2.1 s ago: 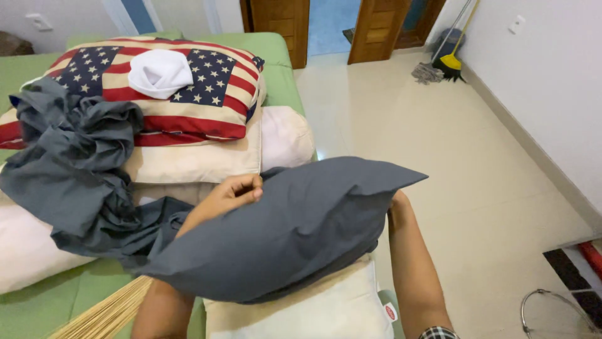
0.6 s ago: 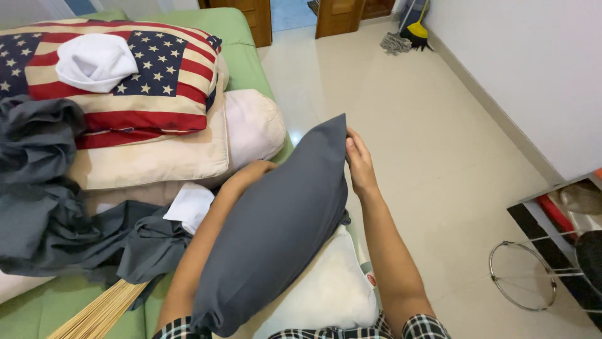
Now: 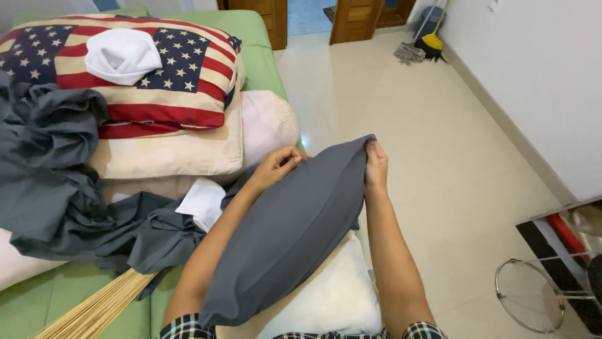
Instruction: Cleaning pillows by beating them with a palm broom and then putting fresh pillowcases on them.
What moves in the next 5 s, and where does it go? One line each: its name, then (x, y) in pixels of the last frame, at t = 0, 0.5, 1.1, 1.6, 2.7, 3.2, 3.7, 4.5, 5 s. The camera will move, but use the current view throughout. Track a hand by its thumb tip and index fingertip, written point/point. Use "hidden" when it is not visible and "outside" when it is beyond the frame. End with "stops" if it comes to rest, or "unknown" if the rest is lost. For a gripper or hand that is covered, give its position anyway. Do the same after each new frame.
dark gray pillowcase: (293, 231) (292, 226) (295, 214) (290, 203) (284, 205) (285, 205) (288, 195) (278, 179) (280, 170)
cream pillow with red tag: (315, 292) (316, 298) (311, 292) (304, 286) (290, 289) (293, 289) (299, 279) (297, 264) (291, 255)
left hand: (302, 160)/(304, 165) (288, 148)/(293, 156) (266, 159)/(275, 166) (262, 162)/(261, 172) (212, 181)/(223, 169) (195, 174)/(234, 168) (234, 179)/(238, 174) (228, 169)/(204, 155) (225, 183)/(216, 174)
right hand: (364, 142)/(355, 145) (370, 142)/(353, 143) (369, 149)/(358, 151) (377, 148)/(364, 147) (308, 143)/(309, 145) (279, 159)/(278, 153) (288, 150)/(284, 148) (330, 182)/(340, 164) (350, 173)/(341, 176)

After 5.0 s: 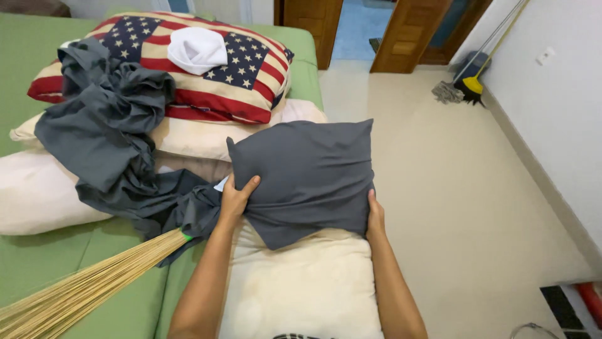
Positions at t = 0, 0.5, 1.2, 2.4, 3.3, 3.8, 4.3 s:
dark gray pillowcase: (306, 177) (314, 207) (308, 217) (296, 192) (303, 173) (302, 178) (302, 179)
cream pillow with red tag: (303, 259) (302, 290) (295, 298) (301, 273) (300, 264) (298, 272) (297, 266)
left hand: (256, 179)/(249, 170) (241, 233)/(229, 205) (205, 175)/(257, 189) (236, 171)/(249, 166) (272, 231)/(272, 223) (257, 240)/(261, 226) (241, 195)/(229, 185)
right hand: (371, 191)/(361, 194) (426, 167)/(398, 156) (420, 161)/(386, 163) (371, 205)/(364, 196) (353, 223)/(352, 214) (324, 240)/(339, 241) (365, 189)/(375, 185)

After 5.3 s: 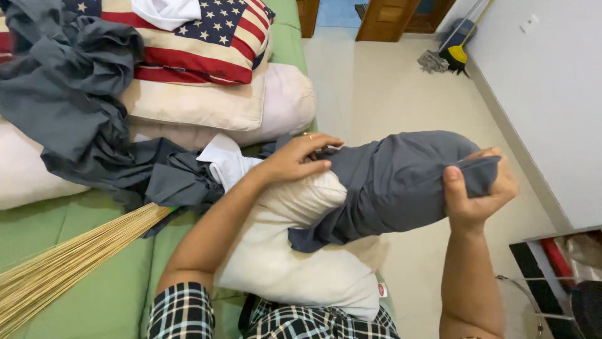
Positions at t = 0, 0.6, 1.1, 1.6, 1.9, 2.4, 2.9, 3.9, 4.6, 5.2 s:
dark gray pillowcase: (400, 184) (565, 186) (479, 184) (280, 133) (298, 129) (284, 108) (176, 72) (154, 55) (160, 62) (164, 78)
cream pillow with red tag: (306, 250) (387, 226) (356, 250) (299, 223) (312, 218) (309, 217) (221, 178) (193, 134) (196, 131) (215, 159)
left hand: (328, 168)/(342, 144) (364, 146)/(363, 154) (303, 234)/(312, 221) (245, 248)/(252, 246) (244, 233)/(246, 221) (248, 231)/(233, 207) (170, 200)/(117, 182) (179, 183)/(184, 142) (209, 169)/(209, 135) (271, 192)/(290, 171)

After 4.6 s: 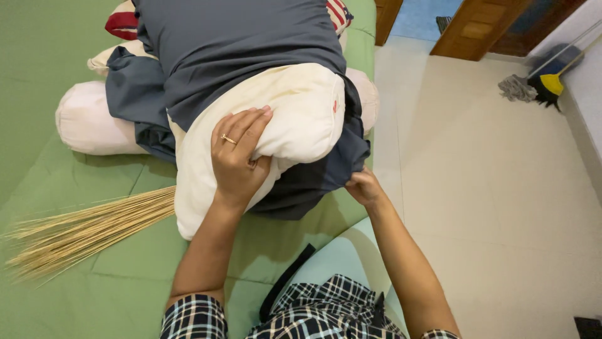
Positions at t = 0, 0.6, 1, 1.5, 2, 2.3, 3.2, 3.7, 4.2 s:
dark gray pillowcase: (240, 42) (240, 58) (245, 60) (243, 58) (245, 74) (246, 69) (246, 81) (246, 90) (244, 87)
cream pillow with red tag: (259, 108) (268, 138) (270, 139) (267, 138) (268, 154) (265, 141) (261, 152) (259, 160) (256, 163)
left hand: (261, 145)/(269, 114) (312, 180)/(334, 163) (317, 186)/(336, 174) (310, 181)/(329, 166) (346, 207)/(360, 190) (345, 180)/(357, 169) (344, 206)/(337, 183) (314, 203)/(311, 198) (305, 193)/(313, 198)
right hand: (352, 179)/(341, 154) (374, 163)/(360, 159) (377, 175)/(370, 165) (396, 172)/(380, 158) (358, 187)/(363, 184) (354, 195)/(365, 193) (350, 195)/(344, 185) (346, 194)/(350, 191) (353, 171)/(352, 156)

